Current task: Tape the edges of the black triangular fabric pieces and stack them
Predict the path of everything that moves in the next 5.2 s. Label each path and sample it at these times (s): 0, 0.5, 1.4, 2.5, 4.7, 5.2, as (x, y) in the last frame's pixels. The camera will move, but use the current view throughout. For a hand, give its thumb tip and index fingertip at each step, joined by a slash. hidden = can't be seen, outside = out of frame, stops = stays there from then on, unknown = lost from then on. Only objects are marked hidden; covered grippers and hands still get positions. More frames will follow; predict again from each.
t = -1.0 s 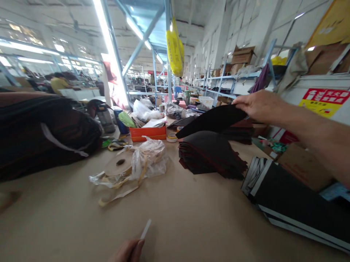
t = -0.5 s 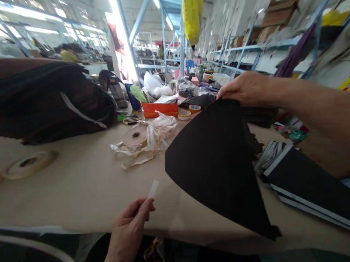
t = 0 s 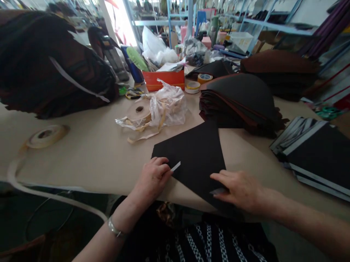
long strip of double-sided tape: (174, 168) (193, 179) (213, 180) (208, 178) (164, 179) (137, 176)
small yellow-handled blade: (219, 191) (239, 160) (241, 163) (265, 176) hidden (190, 186)
left hand: (171, 169)/(169, 176) (188, 183)/(187, 189) (193, 188)/(184, 198) (178, 175)/(169, 183) (74, 171)/(73, 174) (82, 171)/(70, 176)
right hand: (216, 189)/(210, 177) (240, 163)/(232, 157) (234, 175)/(238, 176) (265, 184)/(266, 188) unknown

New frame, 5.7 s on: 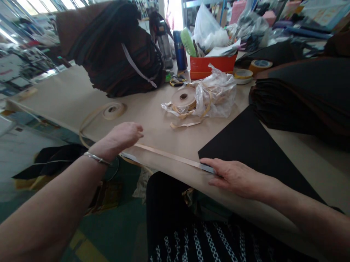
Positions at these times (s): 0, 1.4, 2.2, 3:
black triangular fabric piece: (250, 148) (250, 148) (251, 156) (349, 215)
long strip of double-sided tape: (172, 156) (154, 162) (210, 170) (264, 195)
small yellow-handled blade: hidden (211, 188) (302, 160) outside
left hand: (144, 136)/(142, 138) (204, 176)/(200, 177) (204, 170)/(205, 174) (268, 198)/(250, 201)
right hand: (211, 178)/(203, 165) (206, 173)/(201, 167) (293, 168)/(293, 160) outside

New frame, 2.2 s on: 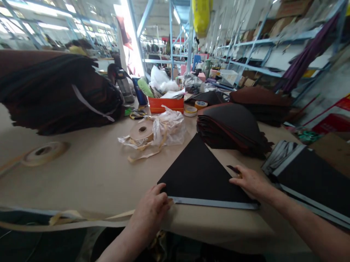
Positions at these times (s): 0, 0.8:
black triangular fabric piece: (201, 176) (247, 203)
long strip of double-sided tape: (171, 201) (210, 211)
small yellow-handled blade: (235, 170) (294, 214)
left hand: (164, 203)/(166, 207) (212, 212)/(202, 222)
right hand: (231, 178)/(232, 172) (281, 219)/(272, 215)

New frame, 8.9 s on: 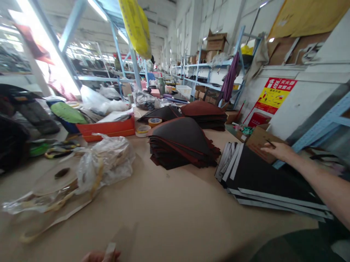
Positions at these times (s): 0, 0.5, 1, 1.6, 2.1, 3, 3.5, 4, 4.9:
black triangular fabric piece: (183, 132) (176, 130) (168, 122) (166, 199) (160, 205) stops
long strip of double-sided tape: hidden hidden (105, 258) outside outside (178, 235) (178, 233) (177, 233) (159, 248)
small yellow-handled blade: (271, 144) (182, 145) (187, 175) (196, 227) (176, 244) (224, 190) (223, 192) (220, 195) (207, 195)
right hand: (259, 148)/(262, 148) (183, 147)/(183, 143) (180, 143)/(177, 143) (196, 221)/(187, 223) outside (223, 200)/(225, 201) (222, 200)/(223, 204) (222, 201)/(223, 200) (202, 208)/(206, 206)

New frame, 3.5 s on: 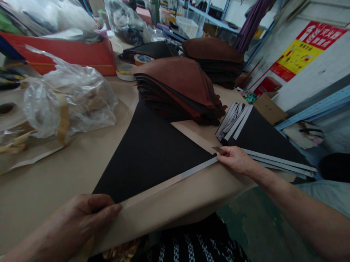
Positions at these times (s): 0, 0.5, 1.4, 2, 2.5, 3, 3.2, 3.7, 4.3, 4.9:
long strip of double-sided tape: (170, 182) (168, 182) (149, 193) (109, 214) (95, 221) (93, 218) (11, 261) outside (93, 225) (91, 221)
small yellow-handled blade: (220, 151) (218, 152) (204, 152) (204, 155) (205, 156) (164, 193) (131, 223) (124, 225) (114, 228) (121, 230)
left hand: (118, 207)/(105, 226) (119, 207)/(107, 225) (84, 225)/(69, 243) outside outside unknown
right hand: (218, 157)/(218, 160) (218, 158)/(219, 157) (198, 163)/(201, 161) (198, 170)/(201, 163) (199, 170)/(202, 163) (185, 177)/(184, 175) (138, 213)/(117, 218) (115, 232)/(109, 216) (99, 226)/(106, 227) (112, 222)/(105, 216)

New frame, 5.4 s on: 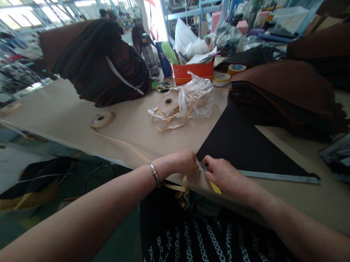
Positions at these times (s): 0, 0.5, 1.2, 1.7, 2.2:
black triangular fabric piece: (243, 147) (243, 147) (253, 170) (258, 187) (260, 192)
long strip of double-sided tape: (197, 165) (195, 167) (208, 178) (216, 181) (233, 187)
small yellow-handled blade: (212, 182) (244, 161) (270, 173) (286, 181) (277, 192)
left hand: (196, 167)/(193, 173) (194, 169)/(190, 176) (204, 177)/(205, 186) (213, 178)/(208, 186) (231, 188)/(225, 198)
right hand: (208, 172)/(205, 170) (238, 157)/(239, 161) unknown

